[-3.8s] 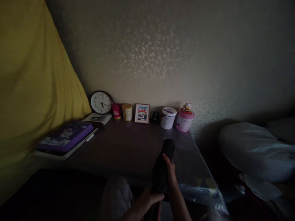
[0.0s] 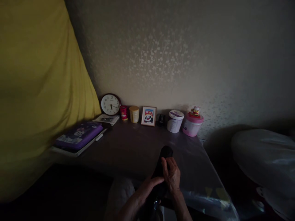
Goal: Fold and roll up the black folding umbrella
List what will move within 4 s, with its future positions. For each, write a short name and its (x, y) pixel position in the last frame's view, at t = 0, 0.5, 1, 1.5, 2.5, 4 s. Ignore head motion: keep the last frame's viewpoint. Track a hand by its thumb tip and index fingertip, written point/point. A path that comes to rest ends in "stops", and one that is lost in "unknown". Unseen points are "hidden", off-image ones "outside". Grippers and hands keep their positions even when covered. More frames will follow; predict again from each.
black folding umbrella: (160, 175) (155, 174) (156, 169) (156, 171) (159, 169) (162, 171)
left hand: (164, 179)/(166, 181) (157, 172)/(159, 177) (160, 170)/(159, 170) (162, 175)/(161, 169) (162, 178)/(160, 159) (165, 176)/(165, 167)
right hand: (163, 160)/(162, 164) (171, 165)/(169, 165) (172, 177)/(172, 180) (169, 175)/(167, 168) (166, 166)/(162, 165) (172, 148)/(173, 149)

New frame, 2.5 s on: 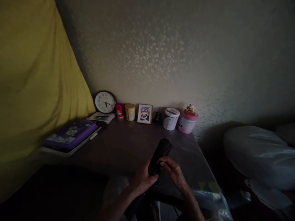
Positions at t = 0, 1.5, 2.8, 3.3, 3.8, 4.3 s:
left hand: (157, 174)/(156, 156) (160, 172)/(161, 164) (151, 187)/(151, 165) (151, 185)/(150, 166) (151, 184)/(149, 165) (149, 187)/(148, 166)
right hand: (161, 163)/(158, 162) (167, 146)/(168, 146) (155, 159)/(150, 155) (165, 155)/(162, 152) (166, 167)/(158, 163) (166, 167)/(158, 164)

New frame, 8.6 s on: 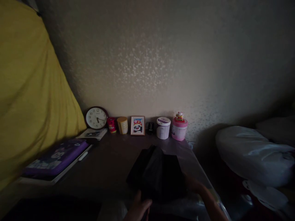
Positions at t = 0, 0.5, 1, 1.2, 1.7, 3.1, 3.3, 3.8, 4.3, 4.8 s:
black folding umbrella: (157, 175) (165, 178) (167, 179) (168, 181) (166, 181) (170, 181) (169, 181) (167, 180) (166, 180) (167, 182)

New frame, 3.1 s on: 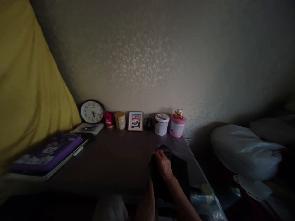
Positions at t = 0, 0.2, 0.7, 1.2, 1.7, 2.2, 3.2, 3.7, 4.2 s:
left hand: (154, 201)/(151, 179) (155, 205)/(153, 179) (152, 206)/(158, 182) (153, 205)/(159, 182) (151, 205)/(159, 182) (153, 204)/(157, 181) (154, 203)/(154, 180) stops
right hand: (157, 157)/(152, 154) (156, 157)/(151, 155) (155, 160)/(151, 157) (164, 160)/(161, 156) (159, 162)/(157, 163) (162, 151)/(160, 151) (169, 149)/(167, 147) (188, 172)/(187, 170) (184, 175)/(184, 173)

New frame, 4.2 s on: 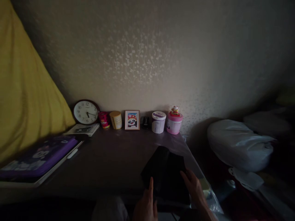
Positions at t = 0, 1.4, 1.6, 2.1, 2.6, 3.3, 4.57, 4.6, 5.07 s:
left hand: (153, 201)/(152, 178) (151, 204)/(156, 180) (151, 203)/(156, 180) (149, 206)/(153, 183) (150, 205)/(154, 180) (151, 202)/(153, 179) (152, 202)/(151, 180) (152, 202)/(151, 180) (152, 196)/(150, 178)
right hand: (181, 172)/(181, 169) (153, 156)/(157, 150) (153, 156)/(157, 149) (153, 157)/(157, 149) (152, 159)/(150, 154) (162, 149)/(160, 146) (166, 148)/(164, 146) (168, 148)/(167, 146) (180, 162)/(179, 161)

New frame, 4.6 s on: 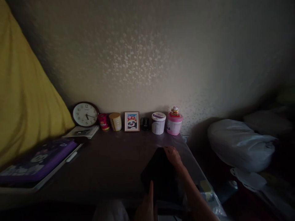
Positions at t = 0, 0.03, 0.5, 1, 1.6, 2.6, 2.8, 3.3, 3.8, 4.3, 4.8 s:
left hand: (153, 205)/(151, 182) (153, 205)/(151, 183) (152, 199)/(150, 180) (152, 198)/(150, 178) (151, 203)/(149, 179) (151, 202)/(153, 178) (151, 202)/(152, 179) (150, 202)/(150, 179) (150, 202)/(150, 180) (151, 199)/(150, 180) (151, 199)/(150, 180)
right hand: (166, 149)/(164, 148) (169, 149)/(167, 147) (181, 164)/(180, 163) (176, 165)/(176, 164) (162, 153)/(163, 150) (152, 157)/(153, 152) (152, 161)/(149, 160) (159, 152)/(157, 148) (157, 156)/(153, 154) (181, 165)/(180, 162) (176, 164)/(174, 160)

